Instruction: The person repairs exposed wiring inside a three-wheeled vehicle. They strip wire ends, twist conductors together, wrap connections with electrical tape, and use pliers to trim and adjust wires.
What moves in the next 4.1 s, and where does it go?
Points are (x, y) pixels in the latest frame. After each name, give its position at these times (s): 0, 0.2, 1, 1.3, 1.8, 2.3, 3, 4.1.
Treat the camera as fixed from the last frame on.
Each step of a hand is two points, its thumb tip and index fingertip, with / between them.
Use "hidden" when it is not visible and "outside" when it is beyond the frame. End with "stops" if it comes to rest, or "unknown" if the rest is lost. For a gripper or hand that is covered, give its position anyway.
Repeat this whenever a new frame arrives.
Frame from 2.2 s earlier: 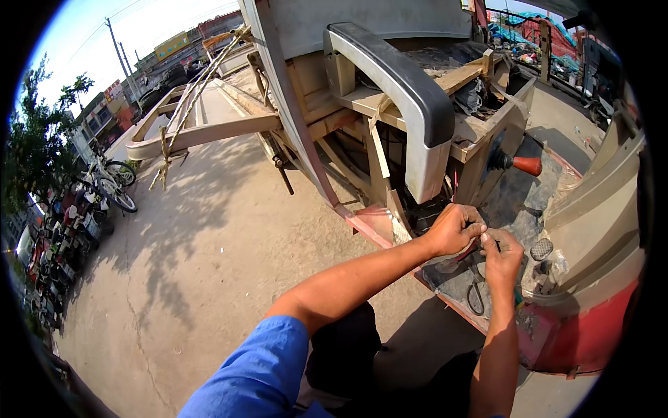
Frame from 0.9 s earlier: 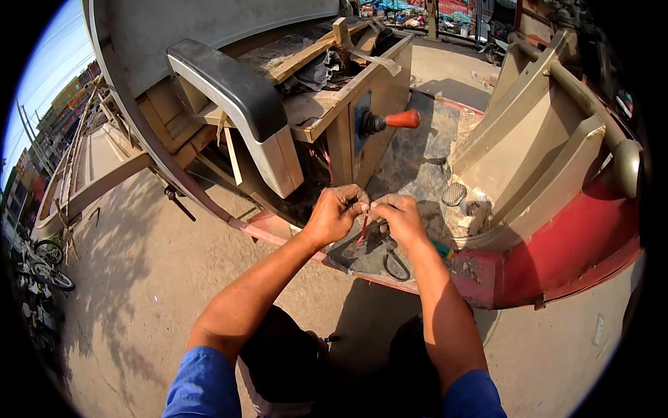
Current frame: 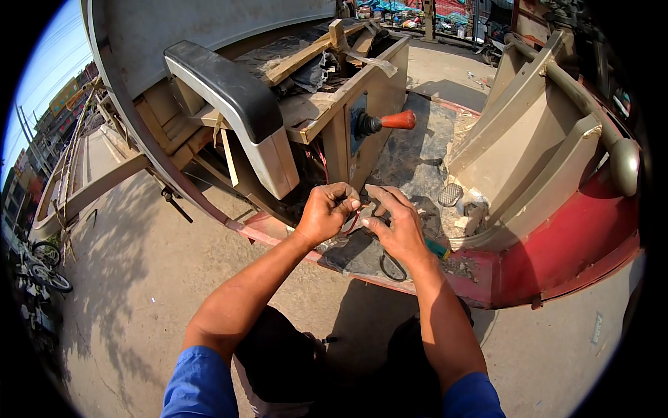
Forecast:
clear connector with red and black leads: (351, 229) (350, 228) (357, 230) (357, 232) (358, 229) (358, 231) (360, 232) (386, 238)
right hand: (369, 219)/(372, 192) (368, 214)/(370, 204) (374, 215)/(371, 201) (370, 210)/(370, 212) (373, 206)/(374, 198) (367, 206)/(370, 218) (370, 206)/(371, 206) (370, 198)/(368, 210)

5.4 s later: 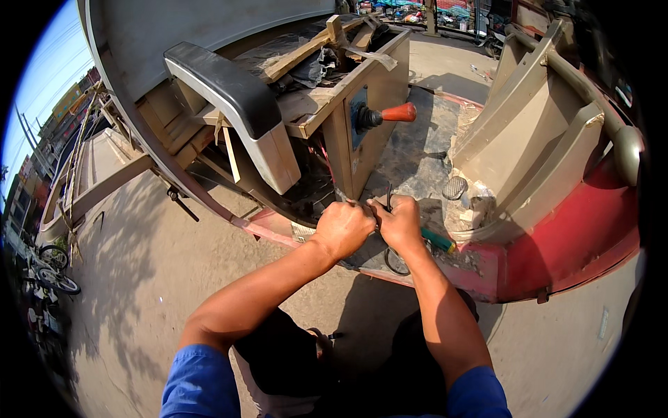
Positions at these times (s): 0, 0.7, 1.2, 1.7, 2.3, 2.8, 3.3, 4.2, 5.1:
long red vehicle wire: (336, 188) (334, 184) (339, 186) (338, 189) (339, 188) (338, 186) (337, 187) (328, 169) (324, 168)
left hand: (356, 222)/(354, 217) (364, 212)/(362, 215) (364, 197)/(366, 212) (364, 214)/(357, 213) (368, 205)/(369, 213) (364, 206)/(365, 213) (366, 208)/(356, 212) (368, 212)/(355, 208) (357, 210)/(353, 207)

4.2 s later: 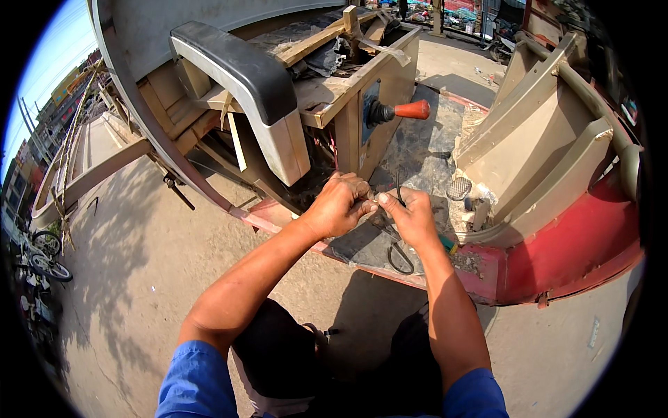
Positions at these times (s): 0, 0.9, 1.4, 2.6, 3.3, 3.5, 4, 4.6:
clear connector with red and black leads: (398, 207) (390, 209) (393, 240) (390, 244) (388, 208) (392, 243) (391, 204) (389, 231)
left hand: (375, 208)/(362, 203) (363, 206)/(360, 203) (354, 215)/(354, 208) (355, 212)/(358, 205) (354, 208)/(358, 204) (355, 211)/(357, 203) (363, 193)/(363, 189) (357, 200)/(362, 197)

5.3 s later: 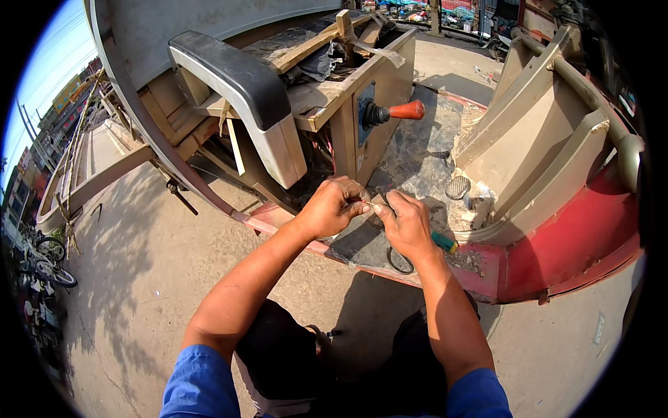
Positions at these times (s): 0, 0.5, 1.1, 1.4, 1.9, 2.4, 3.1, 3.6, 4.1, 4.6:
clear connector with red and black leads: (387, 211) (393, 238) (383, 209) (385, 253) (390, 207) (387, 210) (387, 229) (383, 210) (386, 225) (383, 247)
long red vehicle wire: (332, 164) (330, 165) (331, 164) (332, 166) (334, 163) (334, 163) (333, 165) (334, 164) (332, 161) (334, 180)
left hand: (367, 208)/(362, 203) (351, 212)/(358, 205) (354, 208)/(356, 205) (354, 213)/(354, 210) (360, 206)/(366, 188) (367, 205)/(356, 202) (356, 207)/(356, 204) (358, 206)/(357, 204) (352, 210)/(361, 201) (363, 204)/(358, 217)
right hand: (380, 204)/(389, 203) (377, 204)/(379, 214) (374, 209)/(379, 212) (368, 210)/(378, 219) (380, 204)/(383, 210) (377, 208)/(380, 209) (385, 195)/(375, 208) (373, 206)/(376, 211) (377, 201)/(373, 215) (381, 208)/(372, 215)

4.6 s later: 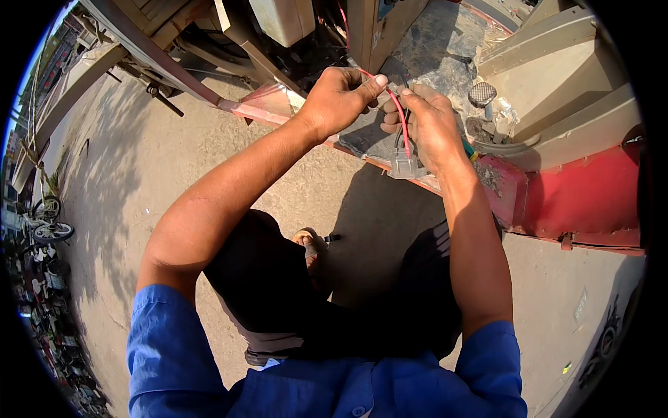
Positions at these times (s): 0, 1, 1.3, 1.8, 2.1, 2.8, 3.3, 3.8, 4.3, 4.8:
black electrical tape roll: (333, 238) (331, 236) (344, 218) (393, 143) (425, 88) (435, 82) (420, 84) stops
clear connector with red and black leads: (404, 136) (341, 148) (346, 144) (352, 146) (363, 144) (354, 153) (357, 125) (348, 149) stops
long red vehicle wire: (350, 50) (331, 74) (335, 72) (332, 61) (333, 64) (341, 54) (351, 46) stops
left hand: (384, 80)/(375, 97) (349, 109)/(350, 106) (358, 110)/(359, 107) (365, 111)/(361, 109) (374, 115)/(371, 111) (375, 104)/(371, 98) (393, 96)/(387, 87) (396, 100)/(385, 100) (392, 98)/(385, 96) (388, 100)/(376, 103)
right hand: (406, 88)/(393, 95) (347, 242)/(340, 237) (342, 225)/(341, 220) (403, 146)/(401, 138) (428, 96)/(422, 98) (435, 92)/(426, 87) (429, 88)/(411, 86) (420, 91)/(414, 87) (413, 96)/(416, 88) (406, 99)/(418, 91)

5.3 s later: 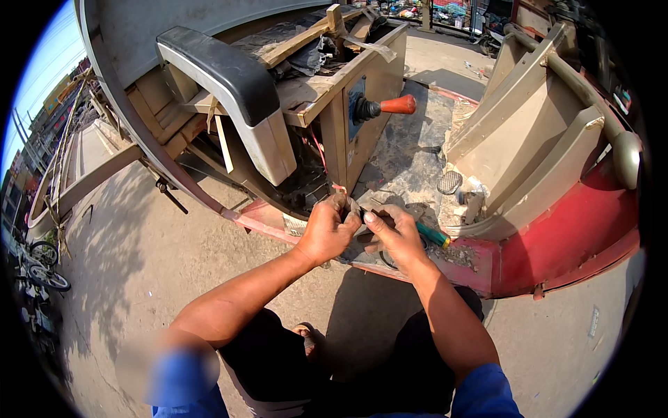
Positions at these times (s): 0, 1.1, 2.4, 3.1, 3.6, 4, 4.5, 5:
black electrical tape roll: (373, 218) (361, 239) (341, 220) (344, 228) (341, 225) (341, 223) (341, 223) (327, 210)
clear connector with red and black leads: (327, 260) (302, 270) (307, 257) (313, 246) (317, 249) (318, 249) (318, 242) (320, 241)
long red vehicle wire: (326, 171) (318, 181) (308, 190) (314, 190) (317, 189) (317, 189) (322, 184) (320, 176)
left hand: (356, 216)/(351, 217) (340, 230)/(335, 236) (314, 221)/(317, 230) (320, 228)/(321, 232) (324, 230)/(326, 236) (327, 229)/(327, 238) (321, 226)/(320, 220) (320, 227)/(322, 218)
right hand: (368, 215)/(368, 213) (360, 236)/(359, 245) (330, 210)/(328, 213) (331, 217)/(329, 224) (328, 216)/(327, 223) (328, 214)/(327, 221) (328, 212)/(327, 220) (333, 194)/(328, 206)

